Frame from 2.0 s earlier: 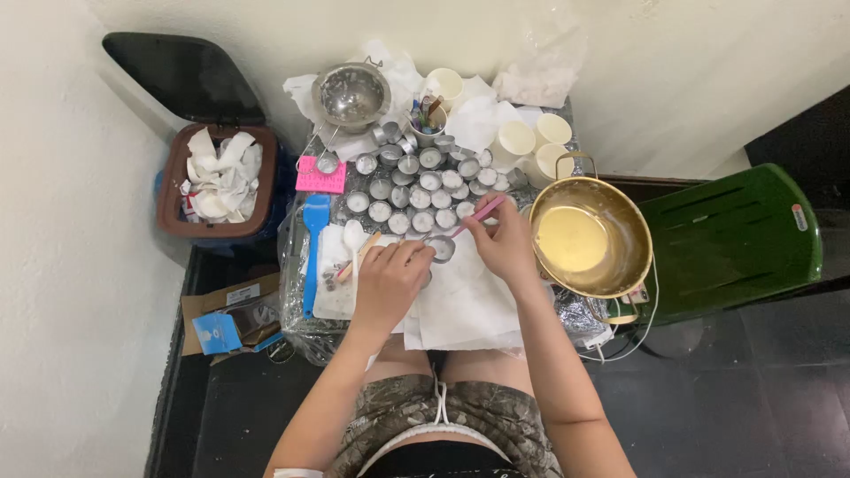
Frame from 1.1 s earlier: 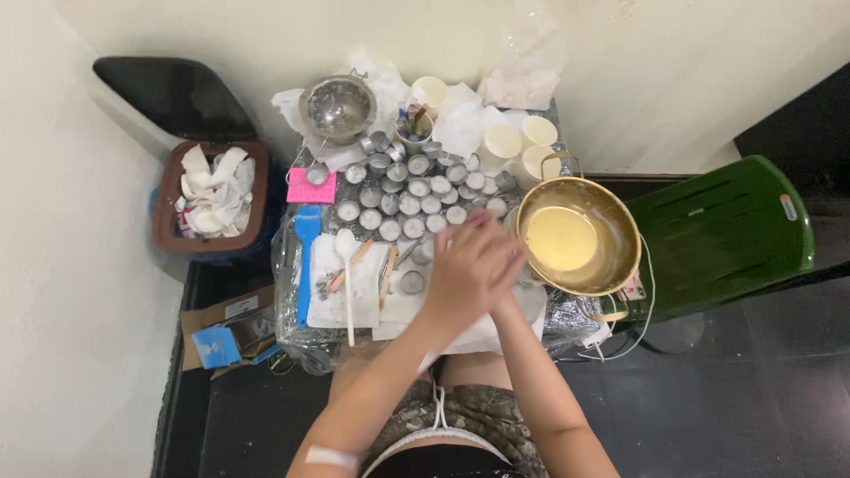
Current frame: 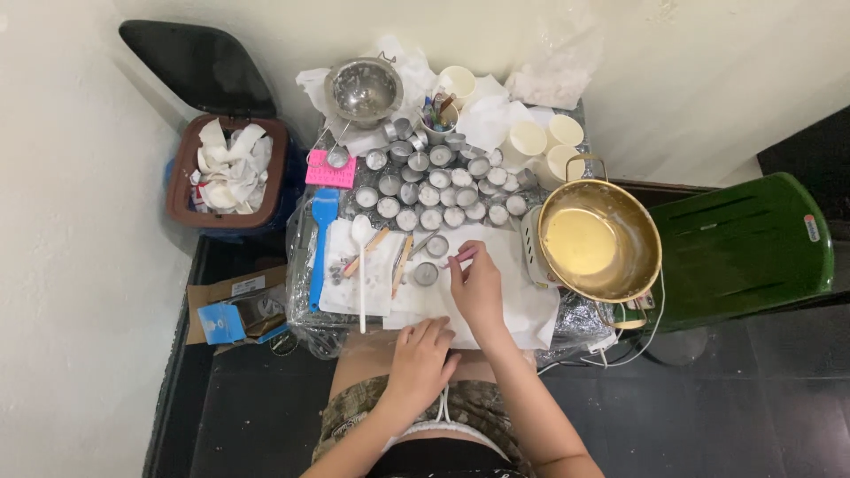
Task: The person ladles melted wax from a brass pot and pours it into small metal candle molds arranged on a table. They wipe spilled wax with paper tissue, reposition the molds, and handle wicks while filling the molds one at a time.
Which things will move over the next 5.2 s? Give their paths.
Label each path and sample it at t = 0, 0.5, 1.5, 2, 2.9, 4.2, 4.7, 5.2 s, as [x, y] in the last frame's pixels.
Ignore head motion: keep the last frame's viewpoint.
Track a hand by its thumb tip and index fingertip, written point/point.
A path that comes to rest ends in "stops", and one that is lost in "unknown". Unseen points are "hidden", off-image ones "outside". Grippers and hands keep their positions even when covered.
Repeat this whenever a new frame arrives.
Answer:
pink tweezers: [464, 258] [462, 253] [484, 210] [509, 218] [418, 139] [486, 303] [497, 295] [524, 303]
small metal candle mold: [425, 274] [425, 274] [440, 241] [461, 245] [400, 149] [416, 134] stops
small metal candle mold: [376, 159] [376, 159] [376, 159] [376, 159] [376, 159] [388, 150] [414, 174] [480, 253]
left hand: [455, 358]/[451, 335] [453, 356]/[448, 333] [427, 259]/[424, 247] [423, 263]/[429, 253] [327, 281]/[319, 268] [380, 163]/[381, 142] [406, 194]/[401, 188] [474, 279]/[472, 264]
right hand: [450, 259]/[461, 251] [452, 254]/[462, 247] [471, 212]/[488, 200] [497, 219]/[514, 208] [405, 143]/[419, 132] [479, 304]/[483, 297] [492, 294]/[484, 298] [518, 286]/[519, 274]

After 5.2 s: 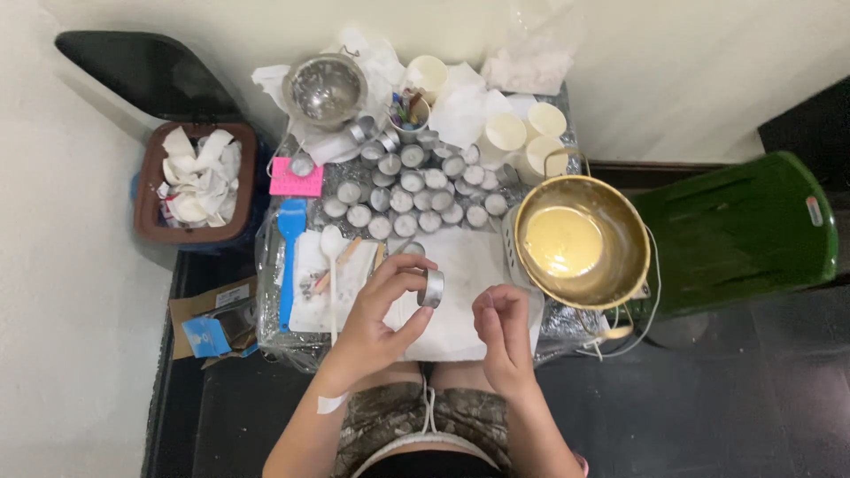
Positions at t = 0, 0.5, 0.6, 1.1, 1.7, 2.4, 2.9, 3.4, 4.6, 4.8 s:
pink tweezers: [494, 322] [528, 340] [582, 337] [608, 369] [608, 382] [609, 383] [609, 378] [619, 382] stops
small metal candle mold: [432, 288] [488, 339] [501, 343] [565, 338] [584, 339] [585, 339] [585, 337] [587, 344] [592, 343] [594, 344]
left hand: [430, 313]/[426, 297] [472, 343]/[465, 341] [479, 350]/[477, 347] [528, 335]/[526, 335] [549, 344]/[548, 334] [548, 343]/[550, 332] [551, 341]/[553, 330] [551, 347]/[551, 335] [556, 346]/[556, 336] [557, 350]/[557, 338]
right hand: [484, 310]/[483, 297] [552, 329]/[551, 327] [596, 332]/[590, 330] [585, 356]/[573, 337] [566, 348]/[583, 354] [567, 352]/[580, 358] [570, 351]/[581, 356] [580, 353]/[594, 361] stops

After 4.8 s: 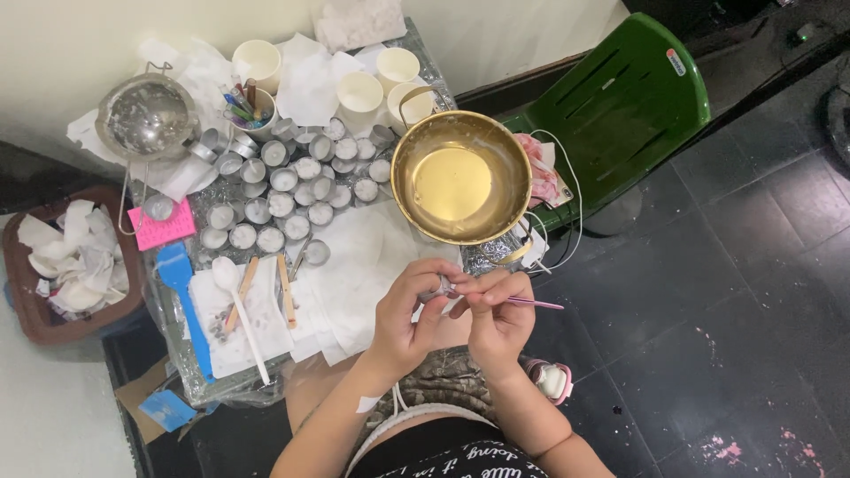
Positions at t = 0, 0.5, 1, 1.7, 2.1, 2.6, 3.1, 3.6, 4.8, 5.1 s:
pink tweezers: [515, 300] [512, 305] [517, 303] [513, 299] [531, 266] [507, 191] [524, 197] [502, 216] [385, 293] [361, 309]
small metal candle mold: [440, 285] [440, 289] [439, 290] [437, 279] [392, 269] [334, 306] [330, 301] [396, 206] [316, 301] [316, 303]
left hand: [445, 296]/[442, 285] [446, 297]/[444, 287] [452, 298]/[444, 287] [458, 293]/[444, 275] [407, 278]/[401, 274] [351, 298]/[338, 296] [372, 289]/[345, 290] [423, 203]/[413, 194] [340, 309]/[329, 301] [337, 309]/[330, 303]
right hand: [473, 292]/[488, 294] [473, 300]/[488, 300] [478, 295]/[492, 297] [472, 286]/[486, 291] [493, 257]/[507, 255] [463, 207]/[485, 191] [474, 196]/[505, 189] [500, 201]/[494, 198] [348, 307]/[340, 300] [347, 310]/[339, 302]

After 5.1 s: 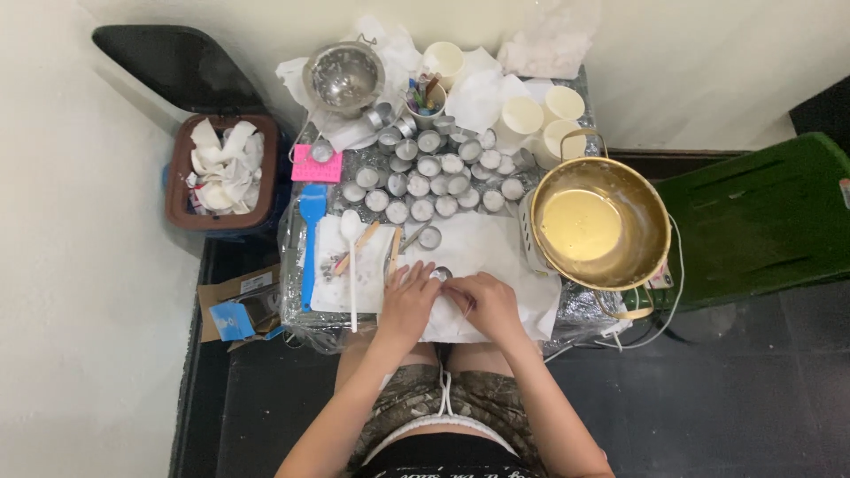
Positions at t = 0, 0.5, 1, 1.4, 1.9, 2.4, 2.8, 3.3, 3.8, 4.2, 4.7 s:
pink tweezers: [464, 299] [492, 293] [494, 298] [492, 287] [492, 285] [493, 296] [501, 295] [495, 282] [489, 288] stops
small metal candle mold: [429, 238] [429, 238] [429, 238] [429, 238] [429, 238] [429, 238] [429, 238] [429, 238] [429, 238] [435, 232] [412, 232]
small metal candle mold: hidden hidden hidden [401, 206] [463, 260] [477, 272] [470, 265] [472, 258] stops
small metal candle mold: hidden hidden hidden [389, 213] [438, 267] [438, 264] [439, 249] [453, 253] stops
left hand: [437, 291]/[432, 282] [385, 176]/[370, 153] [386, 153]/[387, 135] [416, 214]/[410, 190] [453, 278]/[456, 245] [451, 270]/[454, 268] [448, 254]/[443, 242] [462, 267]/[456, 255] [459, 259]/[457, 244] [426, 246]/[424, 217] [420, 246]/[412, 218]
right hand: [450, 295]/[447, 284] [466, 286]/[464, 274] [468, 287]/[468, 281] [466, 274]/[464, 267] [464, 281]/[469, 248] [476, 290]/[491, 262] [479, 283]/[487, 261] [479, 268]/[484, 252] [476, 273]/[480, 267] [474, 268]/[476, 260] [469, 267]/[472, 261]

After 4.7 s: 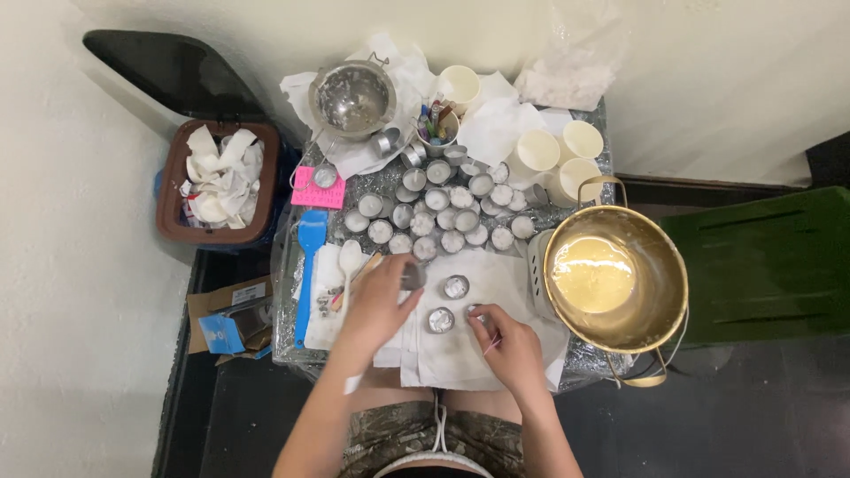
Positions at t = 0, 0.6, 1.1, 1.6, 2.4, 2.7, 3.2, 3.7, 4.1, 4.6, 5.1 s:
pink tweezers: [491, 344] [479, 314] [478, 314] [496, 329] [523, 353] [543, 359] [531, 377] [519, 396] [561, 399] [587, 417] [654, 417]
small metal candle mold: [474, 312] hidden hidden hidden hidden [505, 349] stops
small metal candle mold: [388, 141] [388, 141] [400, 157] [415, 175] [477, 335] [476, 339] [476, 336] [472, 334] [481, 344] [539, 350] [628, 339]
left hand: [419, 292]/[412, 263] [398, 187]/[383, 158] [392, 152]/[394, 141] [409, 193]/[401, 158] [458, 353]/[449, 307] [464, 372]/[463, 347] [455, 363]/[455, 333] [456, 365]/[461, 346] [479, 366]/[475, 352] [531, 373]/[532, 362] [619, 355]/[624, 346]
right hand: [471, 321]/[474, 313] [461, 292]/[463, 286] [460, 290]/[463, 284] [460, 289]/[460, 279] [494, 332]/[483, 332] [516, 338]/[513, 360] [518, 347]/[522, 345] [500, 373]/[503, 352] [559, 375]/[536, 387] [553, 388]/[566, 388] [633, 376]/[644, 380]

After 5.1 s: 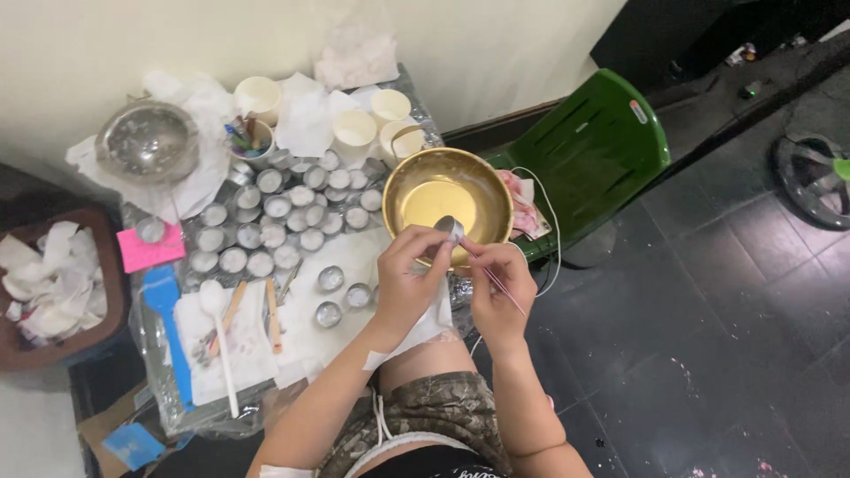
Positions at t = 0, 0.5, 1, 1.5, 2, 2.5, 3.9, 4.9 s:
pink tweezers: [495, 281] [519, 270] [512, 269] [519, 267] [521, 268] [512, 273] [522, 261] [531, 248]
small metal candle mold: [449, 230] [470, 216] [460, 216] [464, 219] [465, 224] [460, 223] [463, 222] [466, 219]
left hand: [450, 246]/[450, 237] [471, 234]/[472, 224] [465, 233]/[460, 226] [468, 239]/[465, 230] [472, 244]/[468, 232] [465, 240]/[466, 234] [470, 241]/[467, 227] [462, 236]/[463, 229]
right hand: [471, 258]/[477, 257] [493, 249]/[498, 252] [485, 246]/[492, 250] [490, 248]/[502, 251] [492, 249]/[506, 254] [486, 248]/[493, 254] [494, 241]/[506, 245] [506, 237]/[517, 237]

